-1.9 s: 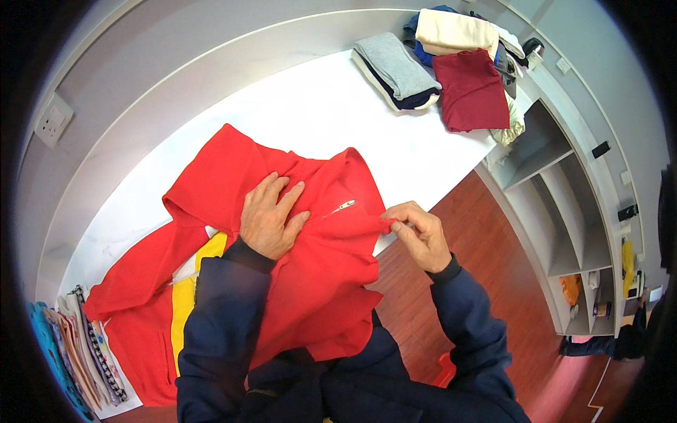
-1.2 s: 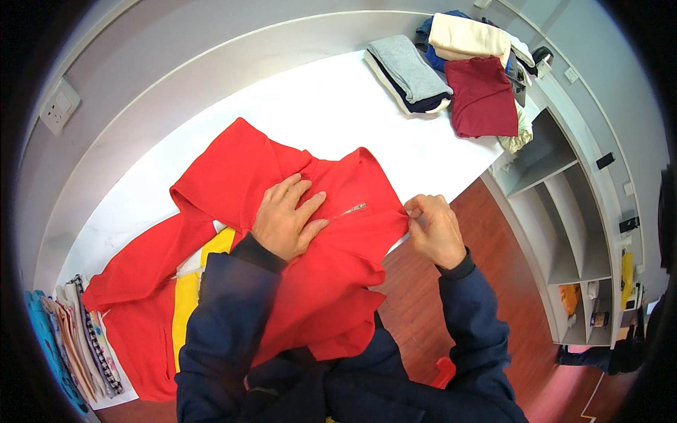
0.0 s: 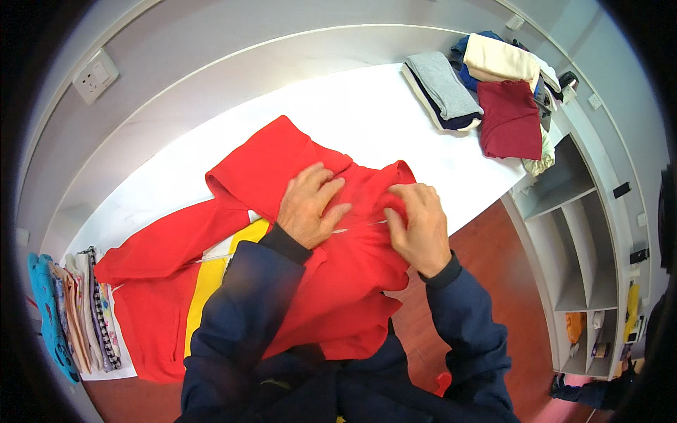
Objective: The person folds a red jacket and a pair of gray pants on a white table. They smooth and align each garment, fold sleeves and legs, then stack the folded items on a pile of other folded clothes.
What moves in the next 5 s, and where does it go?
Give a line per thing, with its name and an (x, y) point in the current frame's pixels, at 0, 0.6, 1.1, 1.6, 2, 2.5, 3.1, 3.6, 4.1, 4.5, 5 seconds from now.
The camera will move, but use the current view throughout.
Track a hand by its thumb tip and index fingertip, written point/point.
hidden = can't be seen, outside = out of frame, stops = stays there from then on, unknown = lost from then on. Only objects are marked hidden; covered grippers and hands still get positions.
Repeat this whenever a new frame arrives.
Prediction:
red zip jacket with yellow and white stripes: (275, 245) (277, 246) (268, 251) (257, 266) (252, 260) (249, 262) (246, 264) (246, 261) (248, 257) (249, 255) (243, 257)
left hand: (344, 208)/(339, 179) (293, 180)/(296, 159) (182, 160)/(182, 140) (217, 346)/(213, 319) (243, 306)/(240, 279) (214, 259)/(212, 239) (202, 234)/(203, 228) (208, 218)/(208, 212) (205, 186)/(204, 180) (208, 188)/(210, 179) (202, 175)/(208, 167)
right hand: (390, 213)/(392, 197) (353, 215)/(361, 197) (352, 209)/(358, 196) (355, 206)/(360, 196) (353, 209)/(359, 186) (352, 217)/(353, 194) (365, 185)/(367, 175) (357, 168)/(357, 159) (350, 172)/(349, 161) (347, 159)/(347, 146) (352, 150)/(349, 137)

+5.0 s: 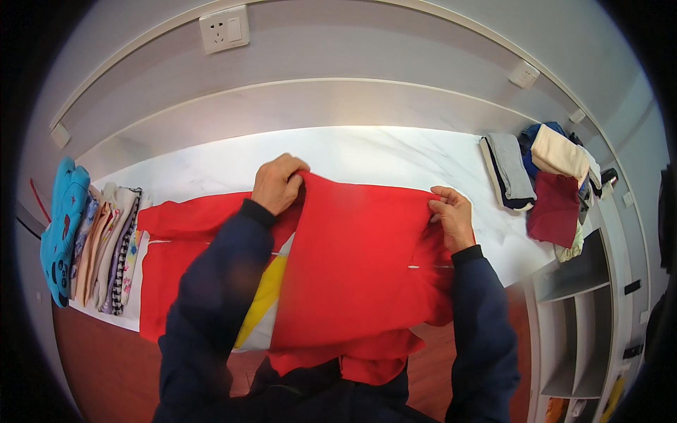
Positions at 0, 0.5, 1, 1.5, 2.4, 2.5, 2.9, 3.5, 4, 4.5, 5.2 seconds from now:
red zip jacket with yellow and white stripes: (307, 262) (307, 257) (309, 257) (309, 253) (313, 251) (315, 252) (298, 243) (299, 237) (295, 247) stops
left hand: (298, 174)/(305, 170) (298, 157)/(305, 154) (309, 176)/(310, 160) (328, 191)/(318, 186) (341, 173)/(329, 163) (335, 182)/(324, 168) (253, 209)/(243, 192) (236, 211)/(225, 188) (230, 248)/(223, 228) (271, 244)/(267, 233) (279, 248)/(275, 227)
right hand: (430, 201)/(430, 190) (427, 185)/(426, 180) (423, 198)/(430, 186) (418, 207)/(424, 211) (426, 188)/(435, 179) (424, 191)/(433, 179) (342, 232)/(346, 216) (321, 245)/(321, 224) (356, 279)/(357, 255) (416, 245)/(420, 230) (415, 231)/(421, 224)

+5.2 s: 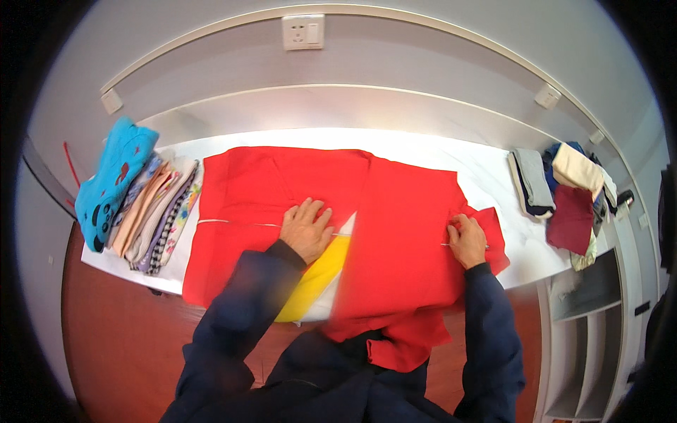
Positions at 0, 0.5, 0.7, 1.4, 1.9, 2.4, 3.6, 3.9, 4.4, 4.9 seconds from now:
left hand: (330, 230)/(328, 210) (282, 189)/(268, 170) (268, 177)/(252, 161) (311, 279)/(307, 246) (333, 314)/(332, 294) (325, 328)/(320, 314) (258, 230)/(258, 225) (259, 254)/(264, 243) (222, 235)/(233, 216) (228, 213)/(229, 204)
right hand: (450, 227)/(455, 221) (387, 258)/(390, 232) (380, 260)/(383, 233) (392, 267)/(394, 243) (449, 307)/(449, 303) (404, 326)/(409, 313) (408, 242)/(405, 238) (386, 191)/(381, 184) (377, 168)/(380, 164) (393, 174)/(397, 165)

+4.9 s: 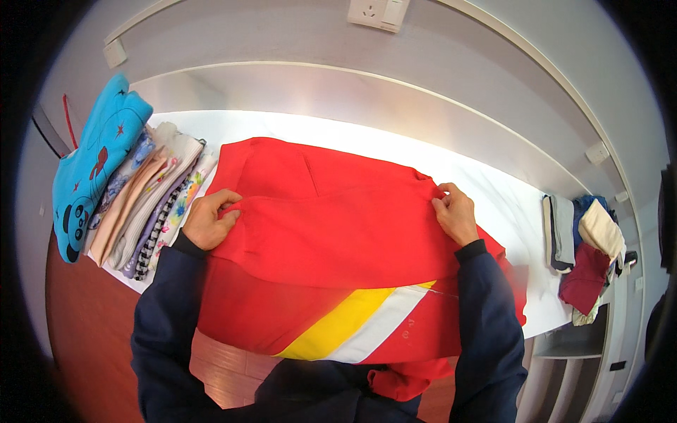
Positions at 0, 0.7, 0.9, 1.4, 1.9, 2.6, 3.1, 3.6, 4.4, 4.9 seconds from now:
red zip jacket with yellow and white stripes: (354, 259) (355, 260) (355, 260) (354, 260) (352, 258) (364, 258) (364, 258) (364, 258) (384, 271) (383, 269)
left hand: (236, 213)/(238, 201) (234, 212)/(237, 200) (226, 199)/(230, 188) (243, 186)/(243, 173) (242, 155)/(237, 149) (331, 195)/(333, 170) (357, 213)/(358, 185) (386, 358)/(402, 334) (407, 408)/(422, 379) (392, 359)/(408, 345)
right hand: (435, 199)/(440, 189) (433, 193)/(434, 192) (442, 184)/(444, 185) (432, 181)/(437, 182) (440, 178)/(442, 179) (452, 247)/(457, 229) (452, 252)/(465, 232) (457, 356)/(460, 353) (429, 381)/(437, 382) (428, 375)/(437, 364)

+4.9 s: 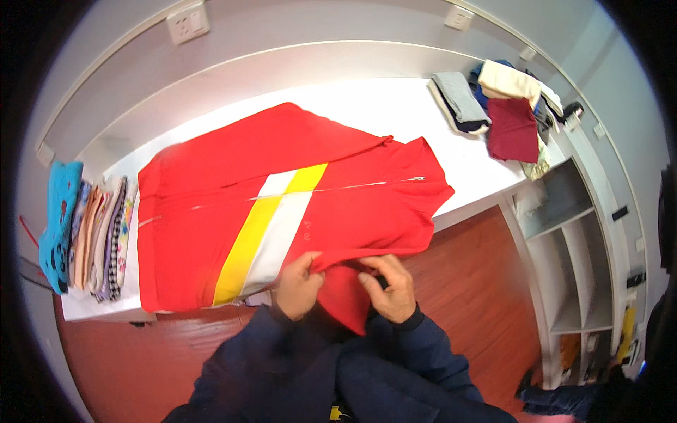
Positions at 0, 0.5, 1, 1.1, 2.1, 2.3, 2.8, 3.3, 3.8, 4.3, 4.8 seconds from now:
red zip jacket with yellow and white stripes: (286, 203) (280, 196) (272, 200) (275, 198) (273, 198) (273, 200) (275, 200) (276, 202) (283, 200) stops
left hand: (323, 274)/(330, 255) (270, 187)/(272, 179) (268, 271)/(257, 253) (266, 266)/(258, 262) (242, 286)/(236, 271) (299, 306)/(292, 285) (293, 271)/(298, 283) (318, 305)/(321, 295) (314, 300)/(321, 296) (321, 306)/(322, 301) (317, 306)/(313, 294)
right hand: (364, 275)/(365, 260) (365, 219)/(370, 194) (357, 219)/(365, 196) (347, 228)/(354, 204) (362, 207)/(368, 188) (362, 234)/(362, 224) (343, 257)/(339, 247) (364, 273)/(364, 269) (418, 214)/(417, 214) (422, 208)/(432, 215) (440, 188)/(452, 177)

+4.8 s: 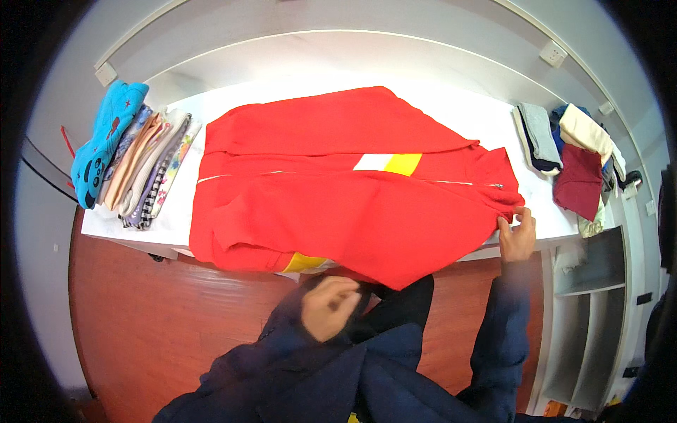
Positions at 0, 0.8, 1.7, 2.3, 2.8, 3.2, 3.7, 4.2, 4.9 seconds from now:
red zip jacket with yellow and white stripes: (351, 180) (330, 184) (336, 161) (340, 156) (346, 159) (345, 163) (339, 163) (338, 165) (351, 162)
left hand: (355, 298)/(355, 284) (253, 248)/(240, 235) (252, 179)/(249, 172) (243, 155)/(242, 162) (203, 188)/(203, 187) (198, 201)/(197, 199) (199, 223)/(191, 195) (210, 220)/(200, 200) (245, 225)/(233, 199)
right hand: (503, 217)/(517, 210) (438, 265)/(450, 257) (391, 152)/(386, 132) (403, 225)/(398, 208) (432, 240)/(433, 236) (438, 246)/(442, 243) (427, 260)/(428, 240) (435, 254)/(438, 247) (456, 220)/(461, 215)

